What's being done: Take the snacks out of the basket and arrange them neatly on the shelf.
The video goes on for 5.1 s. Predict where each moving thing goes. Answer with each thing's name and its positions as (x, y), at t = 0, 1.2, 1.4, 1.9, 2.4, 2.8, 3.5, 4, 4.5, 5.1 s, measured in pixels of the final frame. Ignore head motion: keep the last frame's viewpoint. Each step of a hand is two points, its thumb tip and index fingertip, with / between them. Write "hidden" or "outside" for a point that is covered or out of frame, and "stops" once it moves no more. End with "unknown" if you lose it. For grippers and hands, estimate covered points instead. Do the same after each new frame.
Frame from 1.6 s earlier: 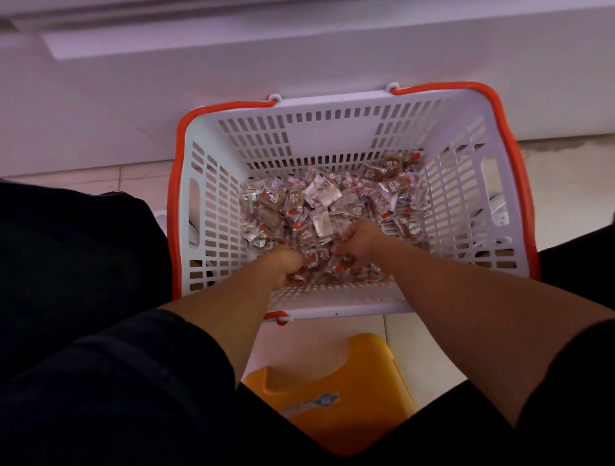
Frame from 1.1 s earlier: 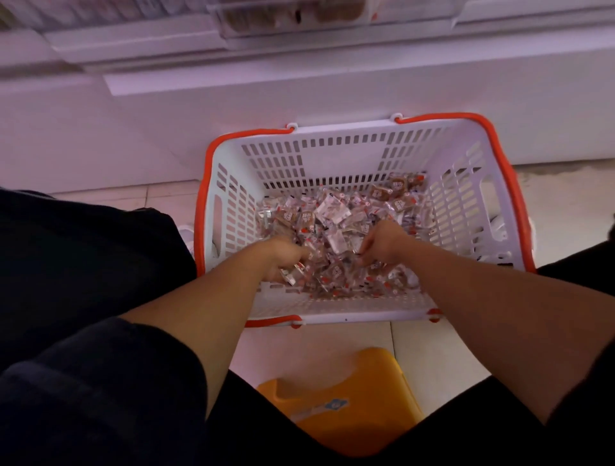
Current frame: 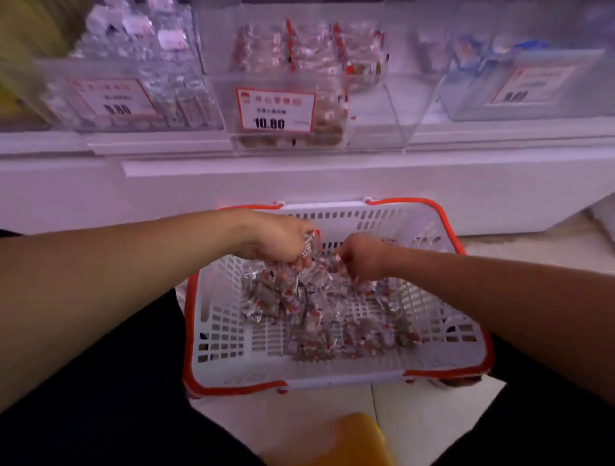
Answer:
bunch of clear-wrapped brown snacks: (308, 248) (287, 260) (321, 226) (350, 158) (365, 133) (360, 126) (358, 109) (360, 50) (364, 70) (364, 65)
left hand: (292, 256)/(321, 247) (277, 255)/(287, 254) (324, 215)/(354, 218) (355, 162)/(367, 139) (359, 118)/(402, 110) (361, 128)/(392, 127) (350, 157)/(362, 74) (290, 28)/outside (284, 39)/(305, 23) (291, 189)/(267, 184)
right hand: (351, 271)/(342, 272) (312, 281)/(295, 253) (342, 242)/(321, 204) (368, 124)/(361, 129) (403, 131)/(379, 89) (391, 116)/(375, 93) (370, 139)/(354, 89) (367, 84)/(389, 51) (370, 86)/(367, 53) (350, 204)/(342, 190)

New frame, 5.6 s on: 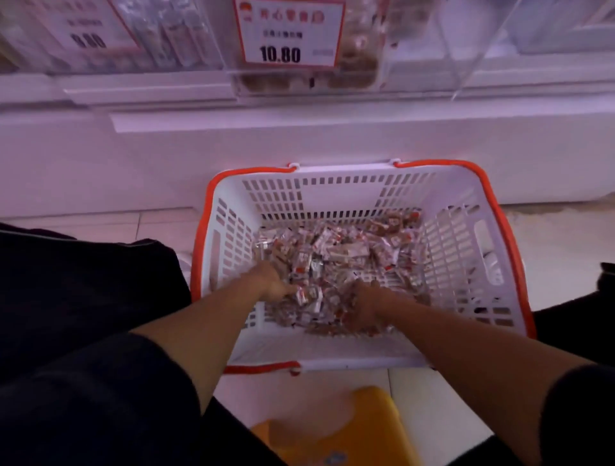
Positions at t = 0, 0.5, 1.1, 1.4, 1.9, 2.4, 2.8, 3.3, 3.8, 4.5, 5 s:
bunch of clear-wrapped brown snacks: hidden hidden (322, 303) (324, 268) (374, 152) (413, 70) outside outside (431, 18) (421, 57) (423, 58)
left hand: (302, 288)/(274, 274) (313, 302)/(285, 290) (301, 314)/(294, 314) (309, 278)/(313, 274) (347, 144)/(355, 137) (393, 69)/(417, 51) outside outside outside (473, 16)/(496, 54) (480, 56)/(462, 30)
right hand: (341, 328)/(351, 300) (326, 311)/(345, 293) (340, 309)/(336, 303) (343, 271)/(333, 260) (436, 96)/(402, 138) outside outside outside (509, 22)/outside (460, 88)/outside (439, 77)/outside

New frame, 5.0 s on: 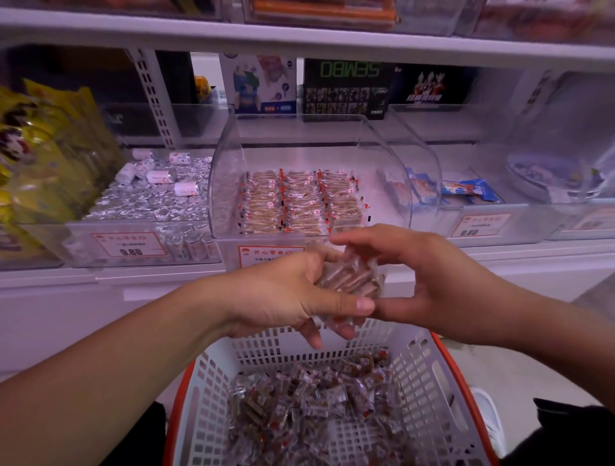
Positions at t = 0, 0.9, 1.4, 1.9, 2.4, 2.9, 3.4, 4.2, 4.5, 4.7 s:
bunch of clear-wrapped brown snacks: (351, 283) (346, 227) (352, 228) (350, 226) (353, 232) stops
bunch of clear-wrapped brown snacks: hidden hidden hidden hidden hidden hidden hidden (331, 444) (321, 407) (324, 366)
left hand: (372, 307)/(368, 274) (304, 201)/(307, 197) (309, 208)/(313, 204) (308, 209)/(311, 207) (306, 197)/(311, 204) (266, 429)/(263, 409) outside/(269, 459) outside (311, 431)/(302, 441) (301, 375)/(297, 381)
right hand: (356, 308)/(329, 243) (350, 240)/(340, 218) (356, 240)/(347, 218) (353, 239)/(348, 216) (339, 215)/(340, 205) (340, 461)/(334, 400) outside/(376, 440) (343, 447)/(355, 450) (349, 410)/(360, 406) (370, 370)/(376, 373)

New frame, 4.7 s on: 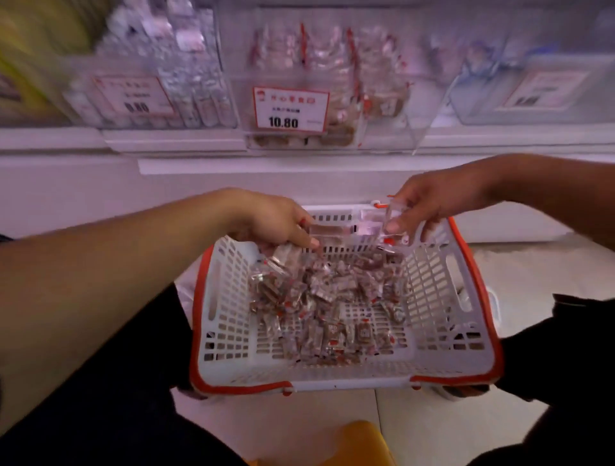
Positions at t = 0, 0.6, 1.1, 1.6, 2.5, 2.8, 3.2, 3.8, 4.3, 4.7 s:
bunch of clear-wrapped brown snacks: (341, 235) (366, 156) (373, 56) (393, 73) (399, 51) (397, 19) (393, 95) (377, 121) (380, 126) (389, 126)
left hand: (317, 245)/(313, 250) (371, 148)/(383, 159) (325, 10)/(329, 13) (377, 25)/(418, 48) (379, 81)/(399, 15) (378, 46)/(395, 3) (352, 85)/(365, 67) (354, 99)/(353, 86) (355, 95)/(350, 87) (363, 97)/(348, 92)
right hand: (390, 236)/(394, 243) (407, 127)/(386, 128) (432, 40)/(397, 46) (409, 56)/outside (408, 62)/outside (407, 19)/outside (391, 75)/(384, 49) (377, 106)/(380, 56) (373, 105)/(373, 71) (405, 106)/(410, 102)

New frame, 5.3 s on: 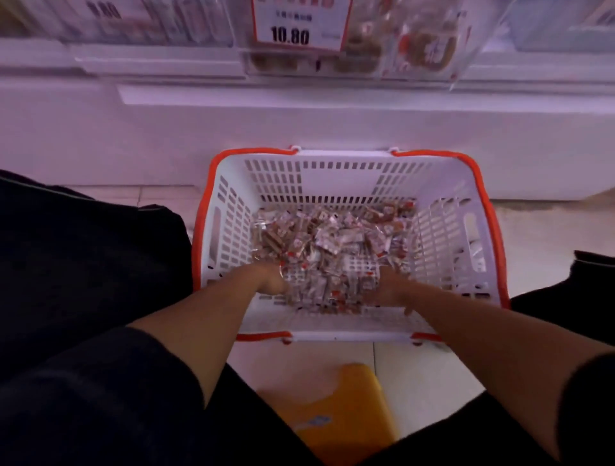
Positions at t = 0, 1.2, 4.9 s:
bunch of clear-wrapped brown snacks: hidden (356, 278) (416, 72)
left hand: (293, 286)/(273, 277) (304, 297)/(298, 304) (423, 16)/(392, 16)
right hand: (358, 296)/(378, 276) (362, 291)/(362, 283) unknown

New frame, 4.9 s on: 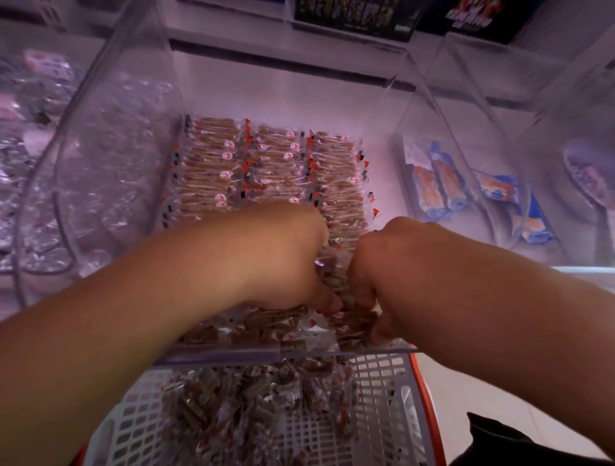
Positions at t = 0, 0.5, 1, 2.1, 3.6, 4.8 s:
bunch of clear-wrapped brown snacks: (346, 303) (351, 308) (357, 295) (357, 295) (357, 295) hidden
left hand: (349, 313)/(318, 281) (355, 332)/(300, 279) (302, 298)/(288, 263) (61, 124)/(57, 132) (228, 440)/(197, 446) (208, 444)/(214, 433)

